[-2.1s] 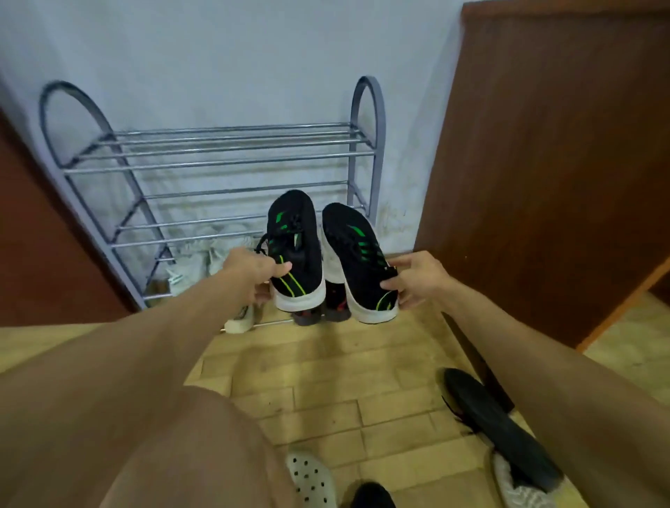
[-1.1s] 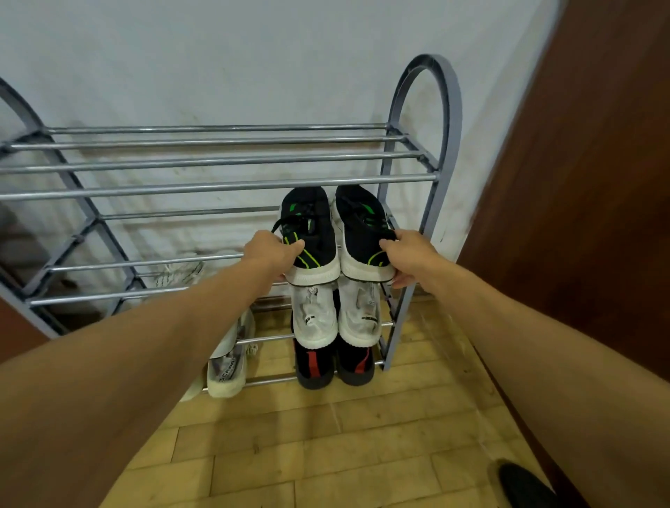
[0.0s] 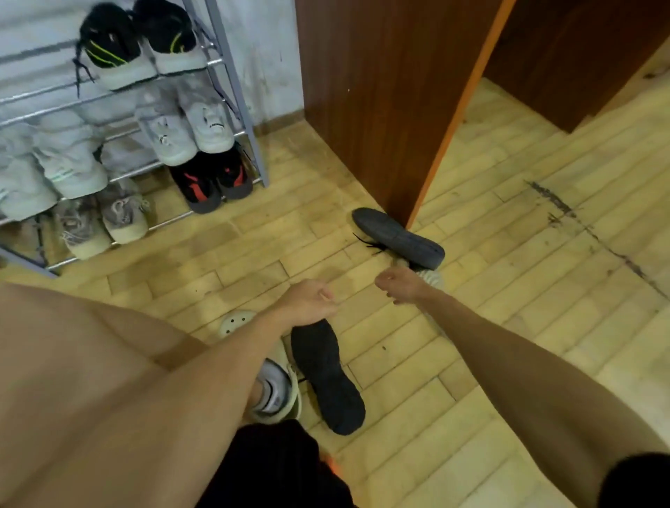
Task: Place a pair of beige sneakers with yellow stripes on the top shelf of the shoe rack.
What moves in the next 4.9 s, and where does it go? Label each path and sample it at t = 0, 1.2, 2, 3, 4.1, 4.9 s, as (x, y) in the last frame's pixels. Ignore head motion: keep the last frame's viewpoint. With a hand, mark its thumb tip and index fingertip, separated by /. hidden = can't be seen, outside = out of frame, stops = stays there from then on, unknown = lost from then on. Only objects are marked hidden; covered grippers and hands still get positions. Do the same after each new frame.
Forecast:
beige sneaker with yellow stripe: (429, 280) (375, 315) (331, 287) hidden outside outside
left hand: (340, 307)/(335, 300) (358, 304)/(358, 297) (312, 297)/(311, 295) outside outside outside
right hand: (374, 279)/(376, 280) (387, 333)/(386, 318) (359, 309)/(368, 314) outside outside outside

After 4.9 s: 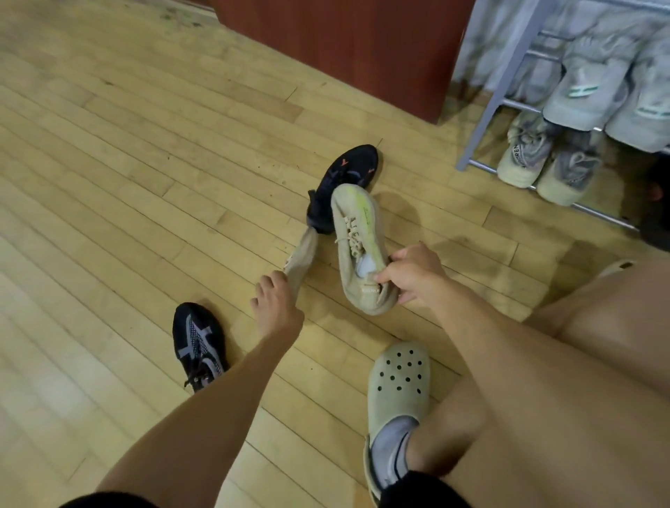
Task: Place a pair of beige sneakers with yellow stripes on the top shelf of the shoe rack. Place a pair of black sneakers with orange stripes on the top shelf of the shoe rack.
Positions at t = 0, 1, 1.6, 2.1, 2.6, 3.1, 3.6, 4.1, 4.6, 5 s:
beige sneaker with yellow stripe: (361, 248) (383, 259) (413, 179) outside outside outside outside stops
beige sneaker with yellow stripe: (299, 264) (314, 305) (331, 199) (595, 67) outside outside outside stops
black sneaker with orange marks: (341, 180) (341, 180) (341, 180) (341, 180) (341, 180) (341, 180) (341, 180) (341, 180) (347, 185) (345, 193)
left hand: (286, 311)/(279, 280) (314, 345)/(295, 329) (323, 264)/(306, 243) (582, 133)/(534, 97) outside outside outside (356, 189)/(348, 187) (331, 208)/(323, 194) (339, 221)/(328, 216)
right hand: (368, 282)/(378, 268) (383, 288)/(397, 281) (414, 226)/(433, 215) outside outside outside outside (418, 200)/(416, 201) (413, 215)/(410, 218) (412, 213)/(407, 215)

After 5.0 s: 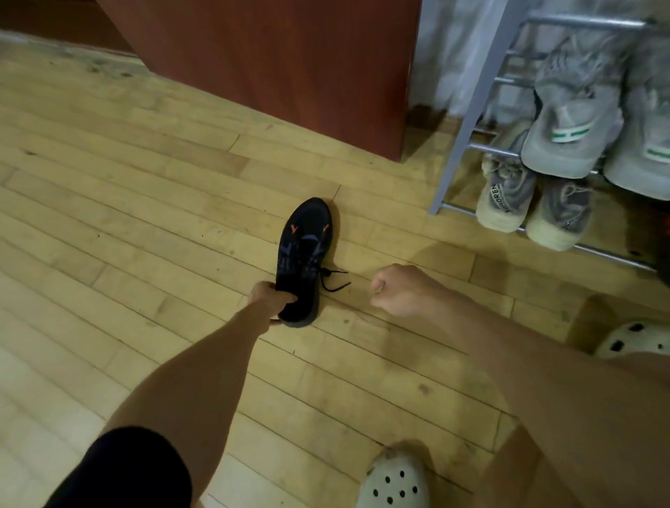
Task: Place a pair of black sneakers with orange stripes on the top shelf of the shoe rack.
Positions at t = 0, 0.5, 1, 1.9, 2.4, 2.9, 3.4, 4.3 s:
black sneaker with orange marks: (303, 261) (311, 229) hidden outside outside outside outside outside
left hand: (297, 300)/(285, 293) (333, 310)/(325, 296) unknown
right hand: (379, 297)/(374, 294) (367, 288)/(391, 257) unknown

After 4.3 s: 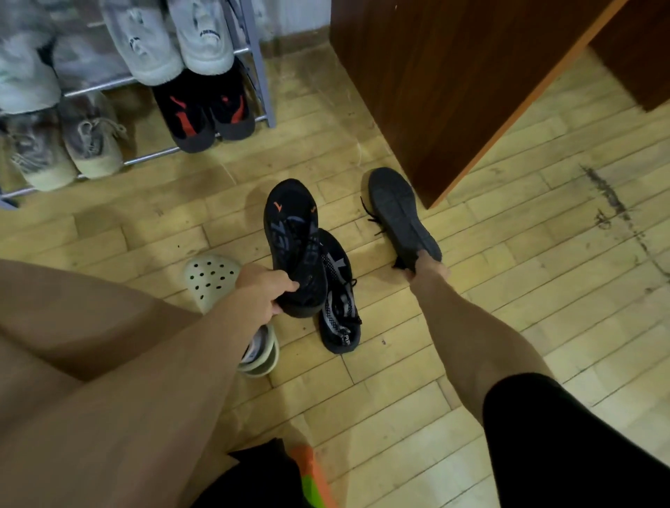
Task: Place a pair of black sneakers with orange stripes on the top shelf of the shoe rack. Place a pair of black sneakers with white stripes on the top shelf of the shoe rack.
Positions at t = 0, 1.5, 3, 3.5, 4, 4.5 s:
black sneaker with orange marks: (294, 247) (278, 220) outside outside outside outside
black sneaker with orange marks: (403, 218) (343, 229) outside outside stops
left hand: (298, 287)/(286, 281) (283, 261)/(274, 254) outside outside (272, 149)/(265, 136) (321, 315)/(317, 298)
right hand: (418, 251)/(427, 262) (359, 267)/(368, 257) outside outside (302, 116)/(337, 69) (332, 299)/(364, 274)

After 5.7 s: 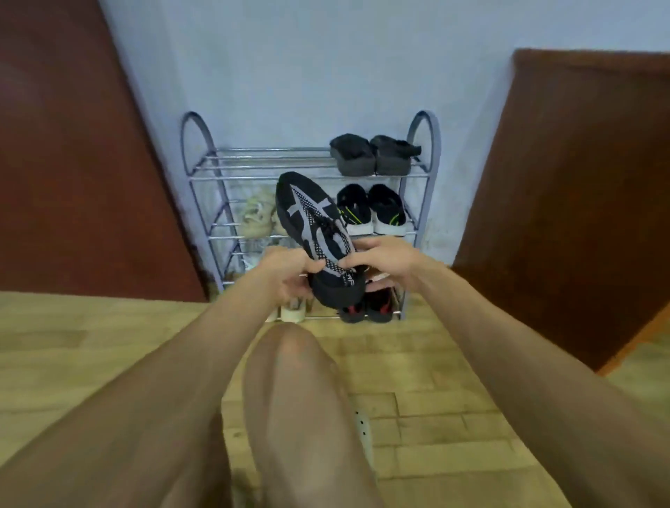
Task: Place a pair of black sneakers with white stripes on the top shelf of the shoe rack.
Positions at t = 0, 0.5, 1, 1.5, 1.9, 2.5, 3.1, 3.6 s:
black sneaker with white stripes: (319, 239) (41, 317) outside outside outside (55, 439) (213, 184) (286, 141)
black sneaker with white stripes: hidden outside outside outside outside outside (69, 141) (221, 99)
left hand: (322, 270)/(327, 259) (61, 350)/(83, 332) outside outside outside outside (154, 218)/(151, 207) (238, 147)/(234, 141)
right hand: (339, 265)/(337, 250) (92, 338)/(101, 326) outside outside outside (103, 451)/(108, 433) (240, 222)/(245, 200) (303, 157)/(308, 150)

